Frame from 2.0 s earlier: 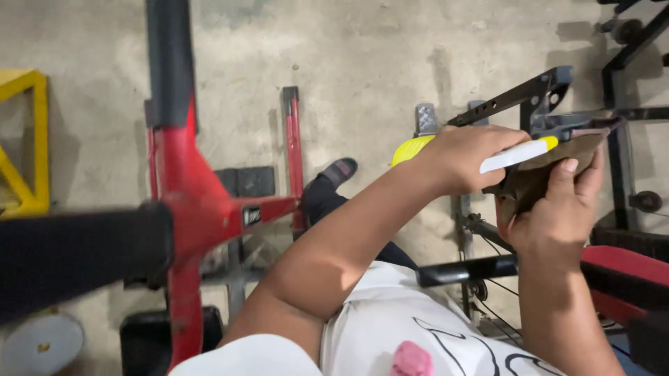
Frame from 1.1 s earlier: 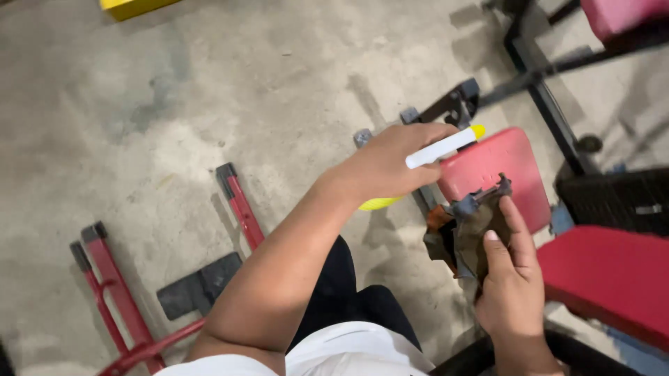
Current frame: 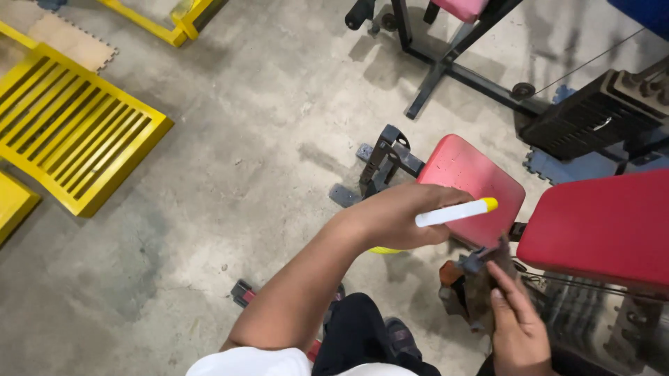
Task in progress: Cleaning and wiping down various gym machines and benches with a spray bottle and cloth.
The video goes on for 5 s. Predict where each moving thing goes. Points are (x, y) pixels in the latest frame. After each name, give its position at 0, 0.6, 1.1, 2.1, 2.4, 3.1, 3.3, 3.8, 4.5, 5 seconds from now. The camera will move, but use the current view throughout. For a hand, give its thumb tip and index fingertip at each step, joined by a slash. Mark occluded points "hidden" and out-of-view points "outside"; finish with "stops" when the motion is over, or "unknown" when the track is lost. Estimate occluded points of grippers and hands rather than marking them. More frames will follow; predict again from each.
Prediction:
yellow spray bottle with white trigger head: (426, 226) (400, 244) (305, 240) (184, 221) (156, 217) outside outside outside outside outside
dark brown and green cleaning cloth: (476, 282) (445, 252) (373, 239) (214, 176) (181, 173) (40, 159) (13, 159) outside outside outside
left hand: (442, 237)/(473, 202) (414, 254)/(447, 229) (323, 243)/(340, 214) (197, 211)/(169, 176) (164, 207)/(145, 175) outside outside outside outside outside
right hand: (494, 293)/(489, 268) (453, 259)/(446, 242) (387, 236)/(378, 217) (221, 169)/(208, 169) (184, 163)/(171, 165) (37, 147)/(21, 148) (14, 145)/outside outside outside outside

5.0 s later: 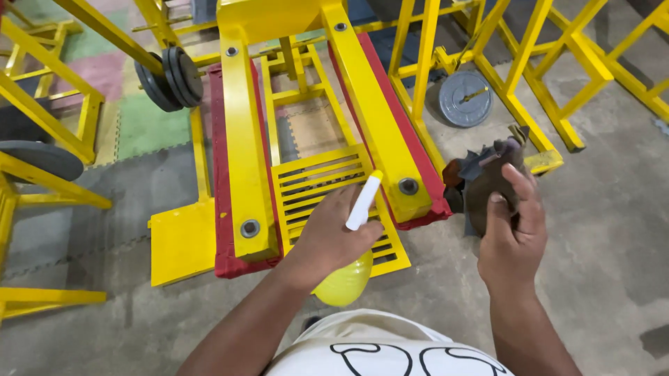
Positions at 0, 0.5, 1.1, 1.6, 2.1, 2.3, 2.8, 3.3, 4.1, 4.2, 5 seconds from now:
yellow spray bottle with white trigger head: (350, 245) (322, 223) (322, 222) (323, 221) (326, 216) (334, 214) (336, 213) (335, 209) (334, 196) (334, 196) (315, 192)
dark brown and green cleaning cloth: (487, 188) (433, 173) (369, 120) (362, 90) (389, 175) (409, 193) (381, 122) (392, 151) (388, 138) (390, 142) (371, 151)
left hand: (375, 227)/(368, 200) (341, 199)/(332, 186) (342, 206)/(336, 184) (343, 204)/(336, 181) (347, 198)/(342, 178) (354, 198)/(349, 175) (357, 199)/(351, 175) (355, 193)/(349, 173) (357, 178)/(353, 158) (357, 176)/(351, 158) (335, 181)/(336, 157)
right hand: (496, 200)/(508, 172) (435, 192)/(428, 166) (363, 131)/(356, 111) (355, 98)/(352, 80) (392, 193)/(379, 168) (412, 214)/(391, 188) (376, 136)/(368, 116) (391, 177)/(381, 146) (384, 162)/(377, 130) (386, 165)/(380, 134) (371, 160)/(372, 138)

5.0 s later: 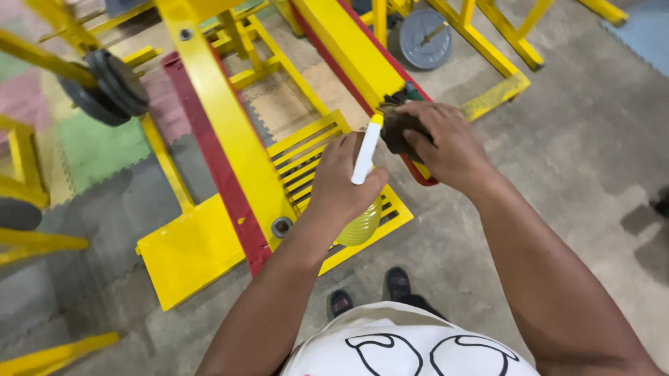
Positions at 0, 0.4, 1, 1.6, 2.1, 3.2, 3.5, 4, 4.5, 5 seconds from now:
yellow spray bottle with white trigger head: (361, 188) (346, 183) (418, 217) (425, 227) (392, 240) (451, 219) (460, 220) (459, 227) (465, 236) (468, 196)
dark brown and green cleaning cloth: (406, 125) (400, 124) (419, 144) (417, 141) (398, 152) (390, 126) (389, 133) (385, 137) (382, 139) (406, 146)
left hand: (380, 170)/(372, 143) (362, 168)/(355, 133) (427, 200)/(404, 169) (435, 208)/(411, 181) (405, 225)/(383, 196) (444, 201)/(416, 188) (456, 202)/(423, 193) (460, 209)/(423, 200) (462, 219)/(428, 209) (462, 184)/(433, 177)
right hand: (409, 135)/(403, 111) (409, 134)/(399, 107) (432, 159)/(410, 149) (427, 157)/(410, 146) (408, 167)/(394, 154) (395, 140)/(383, 128) (395, 148)/(382, 135) (394, 151)/(381, 140) (390, 153)/(378, 144) (424, 173)/(411, 166)

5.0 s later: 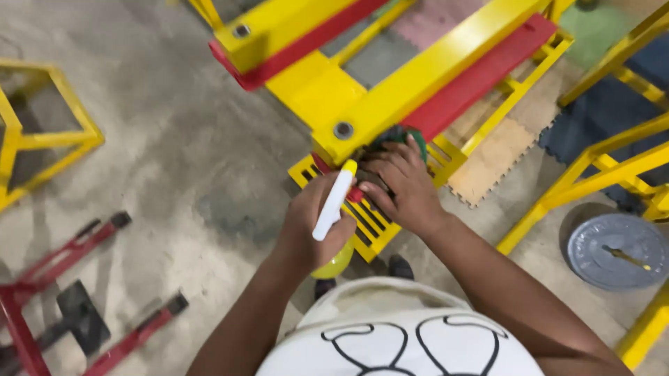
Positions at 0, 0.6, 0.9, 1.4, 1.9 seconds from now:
yellow spray bottle with white trigger head: (332, 226) (351, 270) (302, 317) (125, 365) (106, 286)
dark brown and green cleaning cloth: (390, 159) (391, 191) (339, 264) (175, 270) (223, 172)
left hand: (346, 218)/(346, 180) (358, 257)/(339, 219) (309, 298)/(285, 266) (141, 347)/(116, 312) (124, 288)/(115, 239)
right hand: (363, 188)/(367, 170) (374, 225)/(367, 200) (332, 266)/(325, 240) (169, 246)/(170, 237) (227, 185)/(224, 165)

